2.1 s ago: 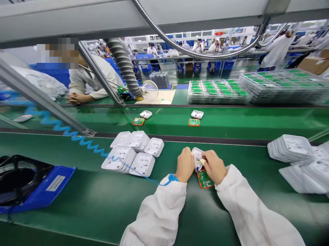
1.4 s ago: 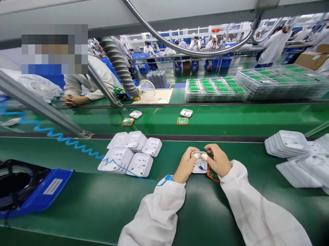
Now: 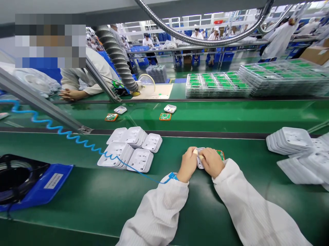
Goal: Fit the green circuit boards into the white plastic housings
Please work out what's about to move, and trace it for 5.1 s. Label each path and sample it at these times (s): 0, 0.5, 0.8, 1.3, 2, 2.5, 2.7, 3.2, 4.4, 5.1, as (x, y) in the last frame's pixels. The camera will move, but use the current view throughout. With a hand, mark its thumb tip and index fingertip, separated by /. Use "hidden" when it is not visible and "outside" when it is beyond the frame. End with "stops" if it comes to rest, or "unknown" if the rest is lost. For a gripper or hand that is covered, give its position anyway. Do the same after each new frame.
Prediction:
white plastic housing: (200, 158) (200, 158) (199, 155) (203, 158) (201, 140) (209, 110) stops
green circuit board in orange frame: (220, 155) (220, 155) (219, 155) (218, 156) (215, 157) (196, 113) stops
white plastic housing: (152, 141) (152, 141) (152, 141) (152, 141) (152, 141) (153, 139) (155, 139) (174, 147) stops
left hand: (196, 151)/(199, 150) (196, 152)/(199, 150) (191, 149)/(195, 146) (196, 152)/(202, 147) (185, 144)/(189, 142) (160, 141)/(158, 139) (158, 142)/(160, 141) (189, 151)/(191, 148) (199, 157)/(203, 156) (200, 157)/(203, 156)
right hand: (203, 157)/(201, 158) (202, 158)/(200, 159) (201, 157)/(201, 155) (203, 159)/(205, 149) (204, 140)/(206, 138) (199, 156)/(197, 150) (201, 155)/(198, 150) (200, 155)/(197, 151) (197, 150)/(195, 151) (197, 151)/(195, 151)

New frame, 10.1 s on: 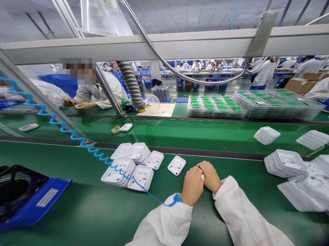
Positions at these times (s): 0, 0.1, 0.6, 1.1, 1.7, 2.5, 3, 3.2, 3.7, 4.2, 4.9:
stack of white plastic housings: (267, 135) (267, 135) (267, 135) (267, 135) (267, 135) (228, 130) (215, 132) (201, 161) (173, 167) (171, 168) (150, 155)
left hand: (201, 177)/(204, 177) (201, 177)/(204, 177) (201, 176)/(204, 176) (200, 177)/(204, 176) (200, 176)/(204, 177) (201, 176)/(205, 168) (198, 171)/(197, 157) (201, 179)/(199, 158) (177, 170)/(172, 161) (171, 174)/(166, 168) unknown
right hand: (198, 171)/(196, 171) (198, 171)/(196, 171) (198, 171)/(196, 170) (198, 171)/(196, 170) (198, 171)/(196, 171) (227, 137)/(234, 126) (218, 142)/(223, 132) (211, 169)/(203, 165) (182, 160)/(181, 156) (178, 162)/(180, 160) (156, 150)/(159, 151)

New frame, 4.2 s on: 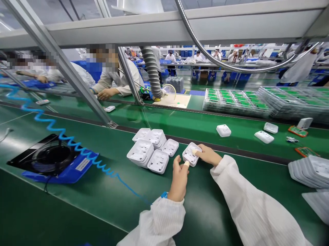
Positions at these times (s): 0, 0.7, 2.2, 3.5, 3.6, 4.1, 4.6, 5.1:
stack of white plastic housings: (192, 154) (170, 141) stops
short stack of white plastic housings: (224, 131) (224, 131) (207, 173) (212, 178) (212, 178) (212, 180) (212, 182) (208, 176)
white plastic housing: (264, 137) (264, 137) (229, 129) (203, 154) stops
white plastic housing: (271, 128) (271, 128) (271, 128) (202, 127) (202, 127) (209, 143) (204, 149) (204, 151)
right hand: (193, 151)/(194, 150) (173, 137)/(175, 138) (226, 131)/(234, 126) (204, 132)/(206, 126) (205, 131)/(205, 126) (212, 141)/(211, 140) (203, 142)/(199, 144) (203, 143)/(199, 141)

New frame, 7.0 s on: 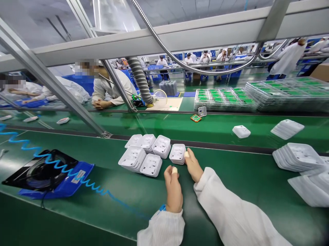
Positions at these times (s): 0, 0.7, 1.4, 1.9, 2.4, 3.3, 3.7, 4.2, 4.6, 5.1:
short stack of white plastic housings: (241, 131) (226, 128) (195, 169) (171, 149) stops
stack of white plastic housings: (287, 128) (287, 128) (287, 128) (287, 128) (287, 128) (201, 163) (167, 177) (137, 167) (143, 168) (148, 163)
left hand: (174, 170)/(172, 166) (203, 172)/(204, 164) (191, 170)/(190, 161) (187, 185)/(184, 170) (197, 184)/(199, 169) (199, 181)/(193, 161) (168, 180)/(162, 170) (134, 178)/(132, 168) (140, 182)/(130, 174) (179, 196)/(179, 180)
right hand: (184, 156)/(185, 147) (226, 133)/(233, 126) (198, 168)/(195, 161) (177, 144)/(176, 143) (210, 129)/(215, 121) unknown

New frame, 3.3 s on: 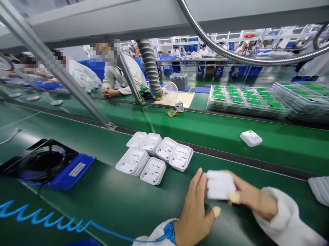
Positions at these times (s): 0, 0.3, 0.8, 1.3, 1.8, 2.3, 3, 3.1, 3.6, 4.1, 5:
stack of white plastic housings: (229, 179) (178, 197) (142, 176) (146, 176) (150, 171) stops
short stack of white plastic housings: (251, 138) (251, 138) (251, 138) (251, 138) (251, 138) (251, 138) (198, 128) (200, 131) (207, 186) (199, 176) (197, 174)
green circuit board in orange frame: hidden hidden hidden hidden hidden hidden hidden hidden (311, 157) (311, 157) (256, 147)
left hand: (211, 206)/(205, 178) (173, 201)/(165, 182) (130, 197)/(131, 178) (139, 197)/(128, 182) (185, 225)/(186, 203) (194, 190)/(190, 167) (201, 201)/(203, 177) (201, 201)/(202, 177) (200, 179)/(199, 172) (221, 213)/(220, 215) (226, 203)/(231, 195)

